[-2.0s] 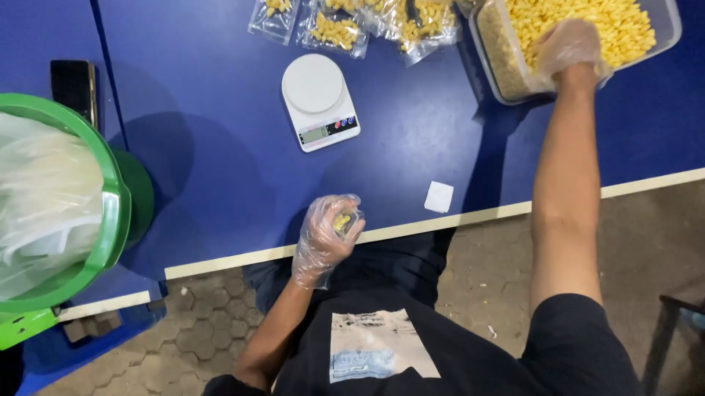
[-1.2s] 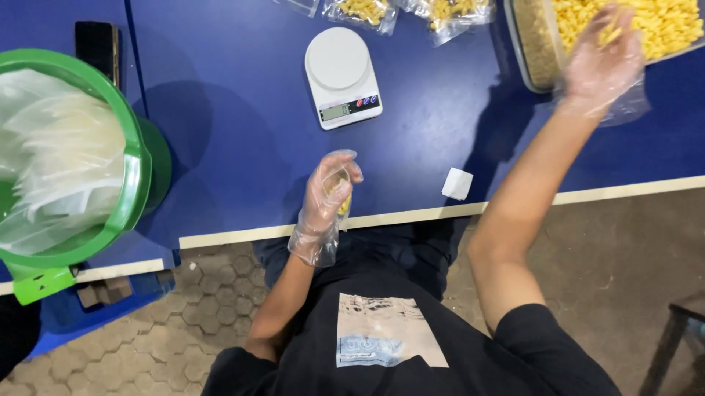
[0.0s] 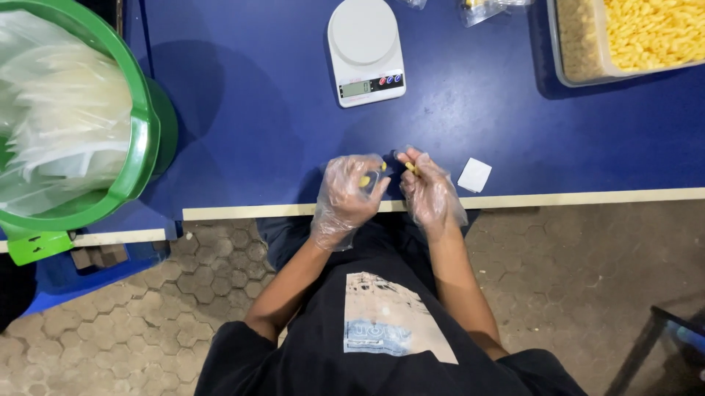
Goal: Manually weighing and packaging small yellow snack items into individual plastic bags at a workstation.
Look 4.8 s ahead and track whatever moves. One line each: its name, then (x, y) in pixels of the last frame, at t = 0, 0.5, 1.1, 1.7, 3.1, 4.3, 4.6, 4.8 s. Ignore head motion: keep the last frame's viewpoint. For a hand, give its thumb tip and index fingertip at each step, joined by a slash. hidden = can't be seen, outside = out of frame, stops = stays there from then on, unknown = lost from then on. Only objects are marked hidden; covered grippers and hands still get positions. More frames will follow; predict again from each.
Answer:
white digital kitchen scale: (367, 51) (367, 51) (367, 51) (367, 51) (367, 51) (361, 52) (353, 58) (354, 56)
small clear plastic snack bag: (370, 180) (364, 182) (365, 178) (333, 173) (377, 177) (357, 34) stops
handful of yellow snack pieces: (412, 167) (427, 167) hidden hidden hidden hidden hidden hidden
left hand: (395, 176)/(381, 167) (388, 179)/(375, 163) (387, 177)/(377, 160) (360, 168)/(349, 142) (407, 198)/(398, 142) (337, 112)/(308, 79) stops
right hand: (419, 158)/(407, 151) (419, 157)/(409, 147) (403, 155)/(398, 142) (419, 125)/(421, 123) (365, 192)/(371, 177) (390, 86)/(397, 66) (386, 110)/(386, 100) (396, 101)/(399, 95)

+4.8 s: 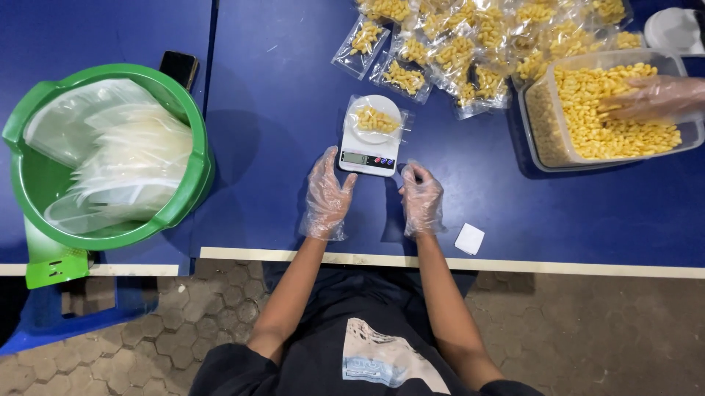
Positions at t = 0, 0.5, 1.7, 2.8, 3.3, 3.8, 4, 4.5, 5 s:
small clear plastic snack bag: (377, 121) (376, 119) (474, 155) hidden hidden hidden hidden hidden hidden
small clear plastic snack bag: hidden hidden hidden hidden hidden hidden hidden (128, 127) (72, 96)
left hand: (356, 175)/(334, 148) (338, 176)/(321, 151) (376, 234)/(369, 197) (189, 198)/(117, 172) (142, 148)/(151, 141) (126, 139)/(132, 142) (146, 149)/(134, 124) (144, 127)/(112, 145) (49, 118)/(59, 117)
right hand: (405, 171)/(407, 167) (402, 129)/(400, 132) (502, 157)/(498, 161) (434, 149)/(432, 142) (423, 147)/(421, 147) (418, 150)/(417, 150) (418, 151)/(417, 153) (420, 154)/(417, 151) (422, 159)/(418, 151)

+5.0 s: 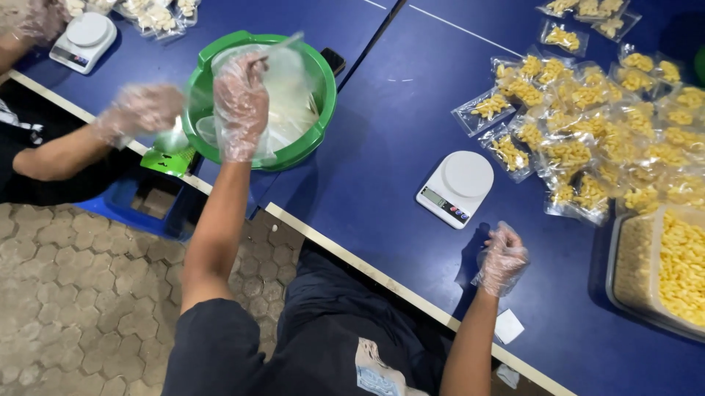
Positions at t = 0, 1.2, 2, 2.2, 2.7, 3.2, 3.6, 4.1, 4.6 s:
small clear plastic snack bag: (278, 53) (463, 269) (465, 278) (465, 280) (449, 290) (452, 282) (468, 290) (472, 307) (465, 310)
left hand: (255, 60)/(260, 62) (469, 288)/(493, 248) (483, 290)/(498, 275) (481, 303)/(489, 278) (444, 306)/(477, 281) (476, 305)/(453, 293) (473, 299)/(471, 290) (473, 313)/(483, 304) (472, 312)/(480, 306)
right hand: (502, 233)/(501, 225) (445, 260)/(446, 256) (461, 286)/(467, 290) (461, 282)/(470, 286) (438, 294)/(452, 301) (428, 303)/(440, 306) (556, 287)/(570, 281) (645, 253)/(653, 265) outside

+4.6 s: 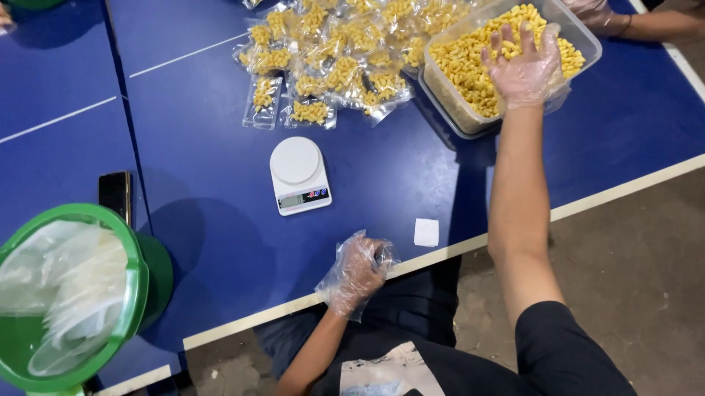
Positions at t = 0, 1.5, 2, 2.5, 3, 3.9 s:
small clear plastic snack bag: (381, 259) (327, 260) (329, 261) (324, 264) (327, 262) (318, 264)
handful of yellow snack pieces: (511, 51) (365, 239) (350, 259) (369, 236) (368, 234) (366, 231)
left hand: (387, 254)/(387, 245) (342, 255)/(329, 242) (349, 262)/(333, 249) (346, 261)/(331, 251) (348, 264)/(332, 251) (338, 257)/(324, 248)
right hand: (554, 27)/(526, 29) (354, 236)/(349, 226) (335, 245)/(321, 233) (367, 224)/(356, 218) (332, 248)/(322, 238) (373, 224)/(366, 214)

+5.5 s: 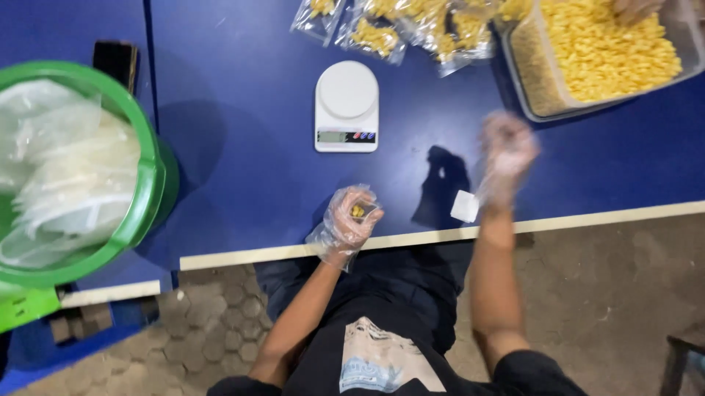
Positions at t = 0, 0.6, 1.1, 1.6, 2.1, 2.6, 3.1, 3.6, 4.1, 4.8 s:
handful of yellow snack pieces: hidden hidden (562, 72) (412, 198) (396, 206) (402, 206) (409, 200) (400, 208) (410, 202) (409, 205)
left hand: (384, 211)/(371, 200) (387, 205)/(375, 195) (388, 211)/(375, 198) (391, 215)/(375, 202) (391, 216)/(374, 204) (388, 211)/(374, 196) (377, 215)/(359, 190) (396, 215)/(383, 201) (382, 209)/(366, 197) (377, 212)/(360, 197)
right hand: (494, 120)/(498, 126) (585, 40)/(582, 45) (581, 58)/(568, 46) (412, 187)/(406, 178) (387, 201)/(385, 190) (399, 192)/(395, 191) (410, 187)/(399, 179) (385, 204)/(381, 190) (409, 191)/(400, 181) (405, 189)/(397, 181)

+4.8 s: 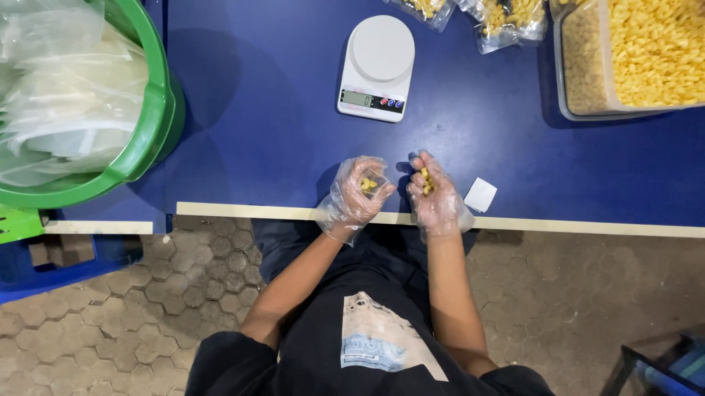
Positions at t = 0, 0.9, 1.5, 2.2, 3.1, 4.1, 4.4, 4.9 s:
small clear plastic snack bag: (370, 184) (377, 177) (381, 181) (387, 179) (373, 181) (390, 184) (392, 185) (378, 177)
handful of yellow snack pieces: (426, 181) (427, 177) (428, 179) (423, 186) (425, 175) (412, 203) (410, 203) (429, 173)
left hand: (400, 183)/(384, 164) (407, 177)/(390, 161) (410, 183)/(395, 164) (418, 182)/(404, 168) (400, 186)/(385, 157) (409, 189)/(398, 180) (403, 191)/(394, 183) (404, 176)/(392, 160)
right hand: (426, 164)/(419, 154) (430, 166)/(421, 153) (431, 162)/(416, 154) (416, 174)/(411, 158) (432, 167)/(419, 145) (401, 183)/(402, 140) (394, 181)/(394, 140) (436, 161)/(427, 146)

